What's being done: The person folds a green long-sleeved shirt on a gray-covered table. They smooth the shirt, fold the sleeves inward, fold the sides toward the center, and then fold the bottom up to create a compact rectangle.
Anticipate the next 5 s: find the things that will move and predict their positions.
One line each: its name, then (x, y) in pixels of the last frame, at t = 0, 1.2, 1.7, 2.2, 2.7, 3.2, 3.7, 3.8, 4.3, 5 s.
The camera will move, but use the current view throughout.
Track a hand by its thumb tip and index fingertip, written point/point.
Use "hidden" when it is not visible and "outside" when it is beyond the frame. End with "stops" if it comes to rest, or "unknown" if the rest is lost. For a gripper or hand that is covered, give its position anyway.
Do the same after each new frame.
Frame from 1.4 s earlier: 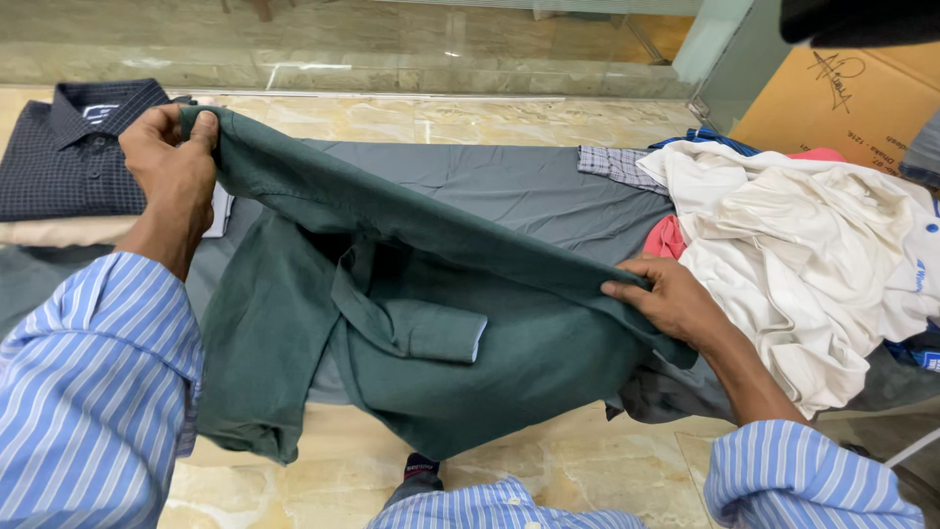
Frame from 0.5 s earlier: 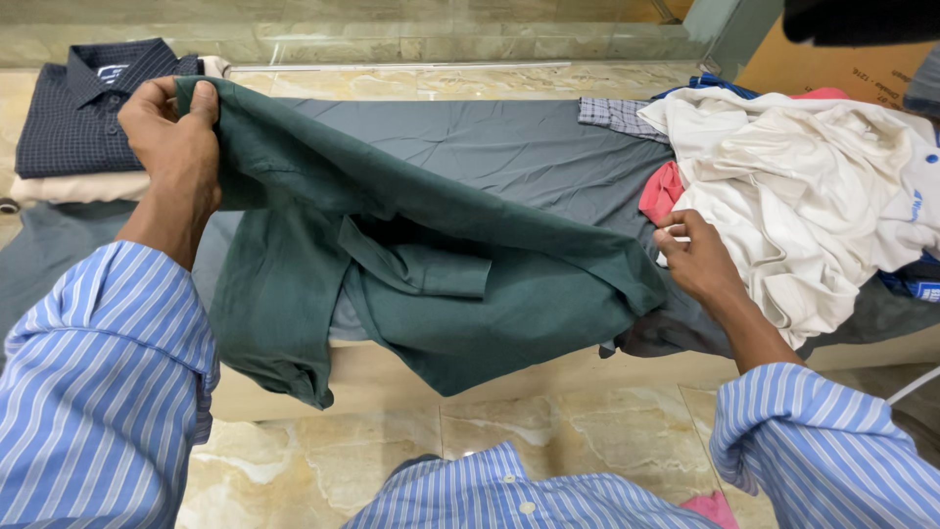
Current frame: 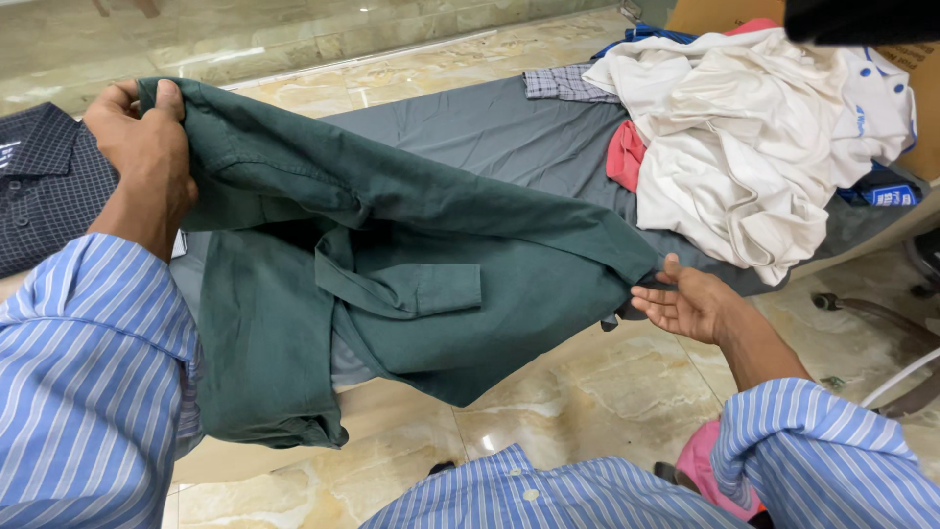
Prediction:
green long-sleeved shirt: (411, 257) (402, 266) (406, 273) (407, 267) (418, 254) (439, 240) (496, 291) (510, 311) (504, 249) (420, 208)
left hand: (165, 84)/(142, 87) (170, 116)/(166, 119) (166, 123)/(165, 124) (166, 125)/(160, 127) (120, 117)/(114, 121) (64, 137)/(61, 139) outside outside/(14, 328) (107, 171)/(106, 189) (172, 126)/(172, 138)
right hand: (668, 254)/(650, 280) (634, 264)/(635, 263) (639, 273)/(650, 269) (637, 274)/(634, 275) (700, 202)/(693, 212) (772, 111)/(760, 133) (862, 99)/(824, 113) (871, 84)/(827, 92) (776, 60)/(774, 74) (579, 54)/(580, 64)

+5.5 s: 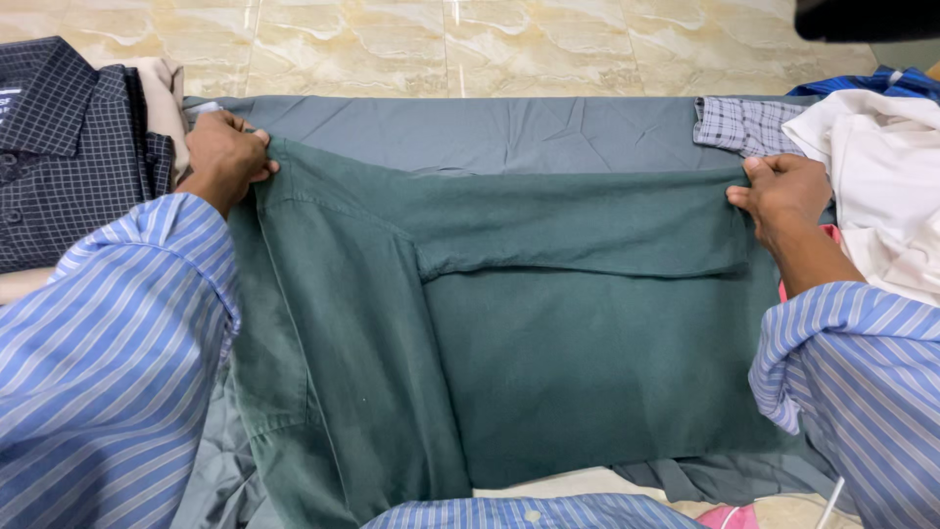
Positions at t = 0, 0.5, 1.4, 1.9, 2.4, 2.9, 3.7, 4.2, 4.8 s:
green long-sleeved shirt: (499, 323) (504, 316) (505, 310) (501, 313) (500, 308) (511, 313) (512, 305) (516, 294) (511, 292)
left hand: (266, 128)/(259, 138) (320, 150)/(287, 127) (453, 252)/(418, 202) (458, 283)/(420, 209) (415, 238)/(373, 186) (311, 183)/(272, 165) (296, 133)/(253, 163) (276, 115)/(240, 160) (267, 102)/(254, 150)
right hand: (750, 159)/(747, 170) (707, 181)/(739, 157) (708, 239)/(717, 265) (734, 252)/(734, 265) (727, 256)/(734, 262) (739, 210)/(748, 219) (727, 161)/(724, 160) (732, 152)/(745, 155) (728, 137)/(741, 144)

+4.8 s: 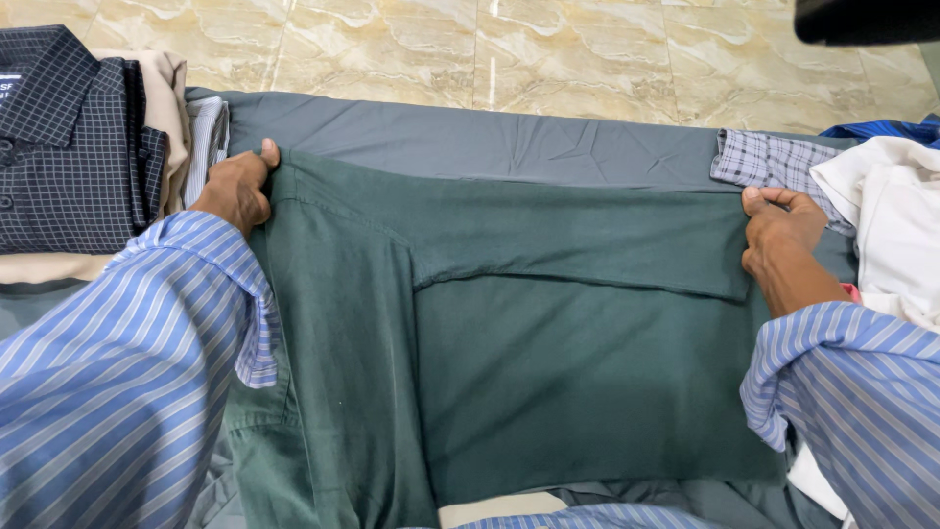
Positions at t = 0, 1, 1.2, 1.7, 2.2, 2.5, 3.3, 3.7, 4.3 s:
left hand: (266, 134)/(255, 178) (458, 209)/(454, 191) (481, 225)/(466, 189) (454, 218)/(416, 167) (429, 209)/(376, 163) (461, 218)/(458, 168) (516, 242)/(514, 200) (462, 236)/(448, 203) (447, 237)/(423, 187)
right hand: (747, 186)/(760, 196) (592, 200)/(597, 175) (502, 232)/(502, 193) (573, 225)/(594, 186) (671, 222)/(724, 191) (661, 210)/(700, 171) (655, 233)/(687, 196) (679, 239)/(726, 206) (675, 244)/(719, 213)

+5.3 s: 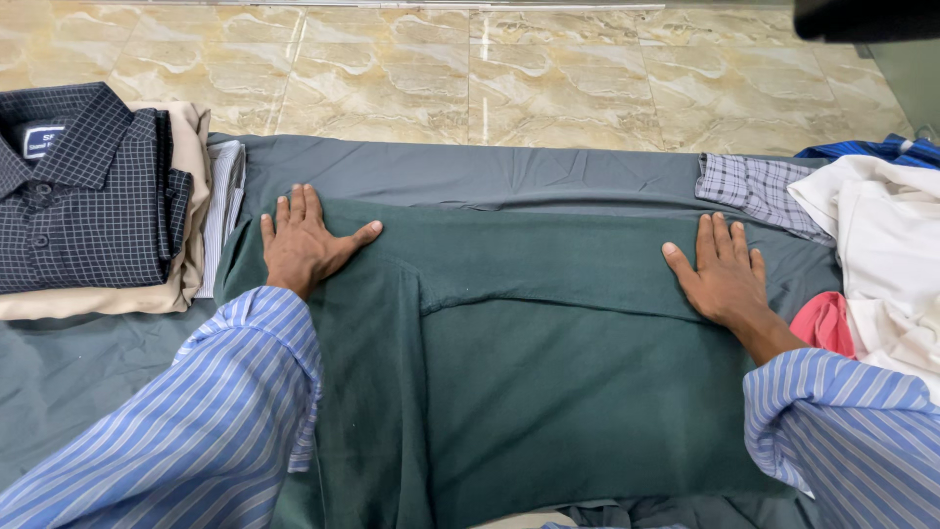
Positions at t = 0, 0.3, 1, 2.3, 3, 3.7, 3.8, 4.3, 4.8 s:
left hand: (378, 227)/(308, 188) (378, 227)/(300, 187) (460, 250)/(434, 204) (413, 302)/(377, 267) (354, 404)/(277, 381) (299, 468)/(324, 472) (329, 490)/(335, 488) outside (291, 303)/(386, 306)
right hand: (668, 250)/(710, 216) (667, 244)/(711, 214) (544, 241)/(561, 204) (547, 305)/(570, 259) (545, 304)/(569, 258) (521, 315)/(524, 261) (484, 345)/(464, 295) (408, 448)/(347, 405) (405, 449)/(389, 417)

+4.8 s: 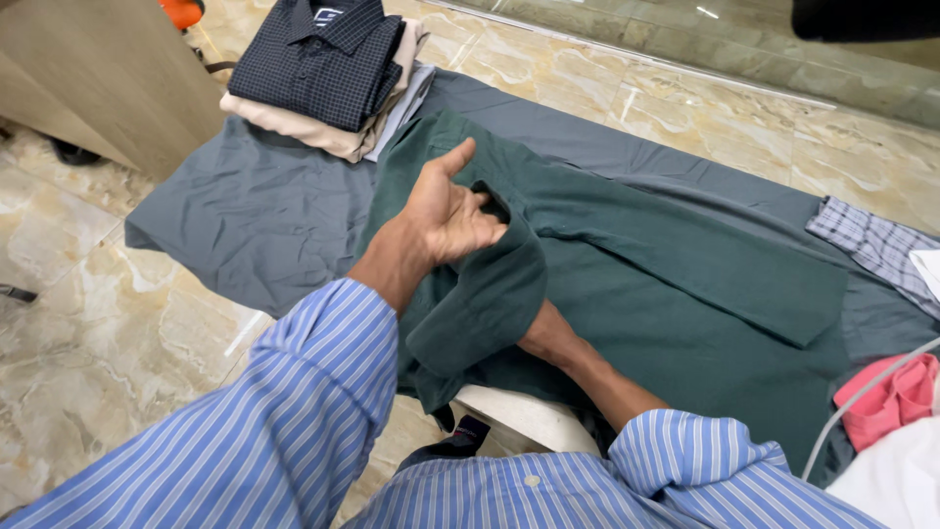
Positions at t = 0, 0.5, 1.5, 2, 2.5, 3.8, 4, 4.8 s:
green long-sleeved shirt: (587, 294) (593, 301) (560, 303) (558, 304) (553, 301) (548, 303) (553, 299) (547, 310)
left hand: (473, 139)/(520, 188) (548, 188)/(552, 177) (449, 220)/(444, 207) (443, 219)/(441, 204) (441, 219)/(441, 203) (439, 215)/(436, 205) (444, 217)/(438, 201) (462, 211)/(456, 204)
right hand: (483, 307)/(477, 286) (605, 260)/(566, 259) (824, 330)/(742, 310) (749, 287)/(777, 318) (754, 277)/(759, 305) (788, 276)/(785, 271) (772, 296)/(805, 287) (761, 284)/(770, 298)

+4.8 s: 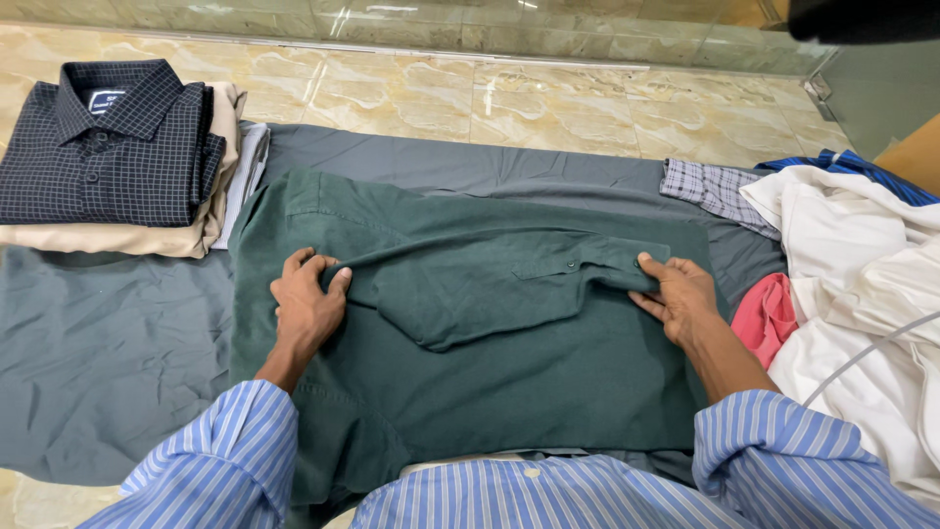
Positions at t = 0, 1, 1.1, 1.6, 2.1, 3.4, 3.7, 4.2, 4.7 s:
green long-sleeved shirt: (470, 331) (486, 324) (486, 324) (479, 320) (470, 320) (476, 315) (480, 308) (490, 309) (475, 307)
left hand: (347, 273)/(338, 266) (360, 178)/(355, 181) (365, 165)/(360, 166) (336, 214)/(315, 212) (337, 196)/(316, 209) (330, 191)/(319, 195) (328, 194)/(330, 198) (336, 182)/(331, 191) (340, 187)/(328, 200)
right hand: (644, 252)/(655, 259) (718, 235)/(726, 231) (716, 239)/(725, 237) (709, 246)/(711, 248) (679, 245)/(724, 260) (423, 279)/(423, 291) (418, 267)/(422, 280) (433, 280)/(431, 296) (451, 267)/(464, 289)

